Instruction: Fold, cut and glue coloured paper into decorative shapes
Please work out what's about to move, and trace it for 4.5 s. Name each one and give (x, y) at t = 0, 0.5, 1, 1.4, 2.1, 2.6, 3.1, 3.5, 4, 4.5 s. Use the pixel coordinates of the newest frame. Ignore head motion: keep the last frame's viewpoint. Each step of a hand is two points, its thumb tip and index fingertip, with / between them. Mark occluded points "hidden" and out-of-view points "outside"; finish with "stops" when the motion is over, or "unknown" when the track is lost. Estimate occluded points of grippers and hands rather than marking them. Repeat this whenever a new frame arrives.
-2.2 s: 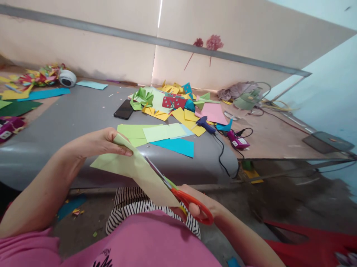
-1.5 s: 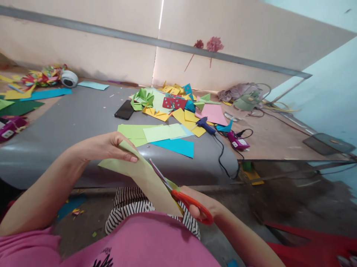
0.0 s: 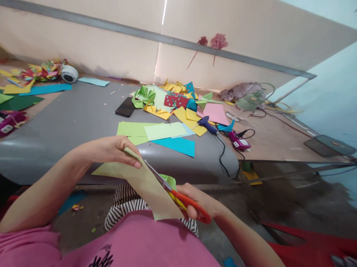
red and yellow scissors: (176, 194) (175, 194) (173, 194) (170, 192) (185, 143) (191, 138) stops
light green triangular folded paper: (134, 174) (134, 175) (135, 178) (136, 181) (118, 136) (132, 135) (132, 108) (140, 100) (150, 106) (126, 120)
pale green paper strip: hidden hidden hidden hidden (151, 131) (159, 121) (170, 110) (172, 116) stops
left hand: (142, 169)/(143, 171) (143, 171)/(144, 174) (145, 177)/(144, 178) (147, 178)/(146, 179) (136, 111)/(134, 118) (143, 106)/(140, 114) (134, 116)/(131, 116) (139, 115)/(133, 119) (147, 124)/(138, 129) (134, 134)/(126, 122)
right hand: (186, 208)/(179, 206) (175, 209)/(179, 204) (172, 205)/(175, 203) (165, 206)/(174, 202) (184, 143)/(190, 143) (168, 119)/(170, 118) (186, 115)/(187, 112) (152, 115)/(162, 102) (153, 116)/(152, 111) (149, 128)/(150, 126)

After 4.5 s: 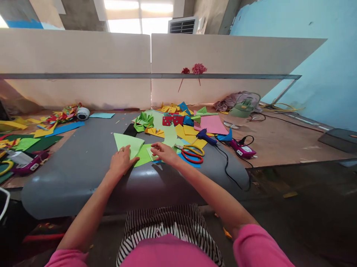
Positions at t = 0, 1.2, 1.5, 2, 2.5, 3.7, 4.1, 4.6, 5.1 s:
light green triangular folded paper: (128, 145) (137, 156) (140, 154) (152, 158) (134, 160) (155, 161) (155, 162) stops
pale green paper strip: (170, 136) (170, 136) (170, 136) (170, 136) (172, 130) (179, 134) stops
pale green rectangular paper: (159, 151) (159, 151) (159, 151) (159, 151) (161, 144) (163, 138) stops
lime green paper sheet: (144, 155) (144, 155) (144, 155) (144, 155) (140, 145) (143, 143) stops
blue paper strip: (190, 161) (190, 161) (190, 161) (190, 161) (165, 153) (173, 150) stops
left hand: (136, 157)/(129, 146) (141, 165)/(134, 170) (140, 164)/(135, 169) (146, 176)/(152, 165) (141, 171)/(142, 170) (142, 167)/(145, 170) (151, 173)/(150, 173) (153, 172)/(150, 176) (141, 171)/(137, 175)
right hand: (148, 149)/(150, 148) (136, 160)/(139, 155) (140, 157)/(139, 156) (154, 194)/(157, 175) (160, 154)/(159, 147) (178, 165)/(172, 162) (161, 170)/(163, 171) (160, 171)/(164, 173) (163, 169)/(167, 172)

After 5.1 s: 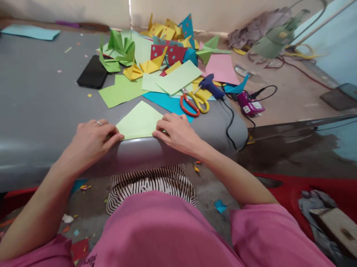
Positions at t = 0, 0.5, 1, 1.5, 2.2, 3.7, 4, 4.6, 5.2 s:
left hand: (121, 134)/(118, 138) (97, 134)/(92, 138) (160, 157)/(150, 128) (157, 161)/(148, 131) (156, 160)/(151, 130) (155, 157)/(147, 132) (146, 146)/(147, 134) (132, 141)/(131, 143) (124, 133)/(116, 137)
right hand: (153, 130)/(159, 134) (153, 129)/(159, 134) (153, 129)/(159, 133) (165, 129)/(171, 133) (196, 125)/(190, 122) (175, 149)/(182, 128) (160, 149)/(158, 135) (156, 141)/(158, 140) (155, 131)/(164, 135)

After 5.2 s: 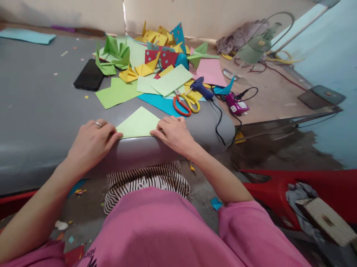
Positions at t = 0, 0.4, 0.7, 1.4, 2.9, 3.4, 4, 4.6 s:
left hand: (121, 132)/(113, 136) (88, 129)/(91, 125) (152, 153)/(151, 129) (153, 155)/(150, 131) (151, 150)/(150, 132) (142, 153)/(134, 131) (162, 160)/(152, 129) (121, 155)/(112, 131)
right hand: (151, 129)/(159, 133) (150, 130)/(158, 133) (151, 130)/(159, 133) (171, 128)/(176, 132) (149, 148)/(150, 131) (149, 148)/(150, 131) (149, 147)/(148, 133) (167, 145)/(166, 133)

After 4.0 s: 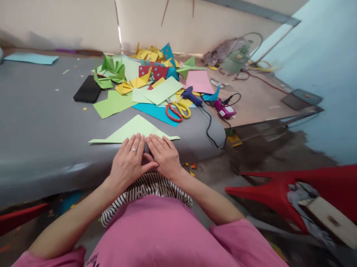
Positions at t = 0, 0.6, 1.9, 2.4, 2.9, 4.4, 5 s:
light green triangular folded paper: (137, 129) (138, 131) (119, 150) (124, 145) (126, 147) (124, 141) (123, 144)
left hand: (157, 163)/(146, 134) (118, 161)/(109, 138) (108, 147)/(114, 140) (112, 149)/(121, 141) (114, 154)/(122, 146) (122, 148)/(123, 147) (118, 142)/(112, 135)
right hand: (145, 152)/(144, 138) (162, 149)/(160, 137) (141, 145)/(134, 121) (143, 140)/(136, 124) (145, 141)/(142, 141) (134, 150)/(143, 152) (133, 151)/(137, 149)

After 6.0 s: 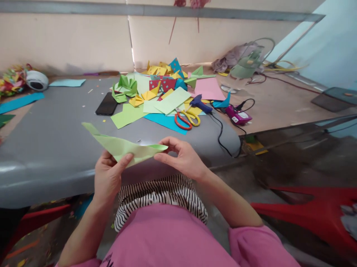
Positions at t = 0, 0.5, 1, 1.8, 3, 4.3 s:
light green triangular folded paper: (127, 150) (126, 155) (116, 162) (132, 150) (141, 148) (141, 146)
left hand: (132, 153)/(123, 143) (135, 157)/(125, 149) (134, 161)/(121, 162) (142, 158)/(136, 153) (135, 151)/(137, 153) (132, 145)/(133, 149)
right hand: (151, 156)/(155, 150) (156, 159)/(156, 152) (161, 157)/(159, 154) (163, 153)/(164, 150) (146, 157)/(145, 149) (156, 148)/(159, 156)

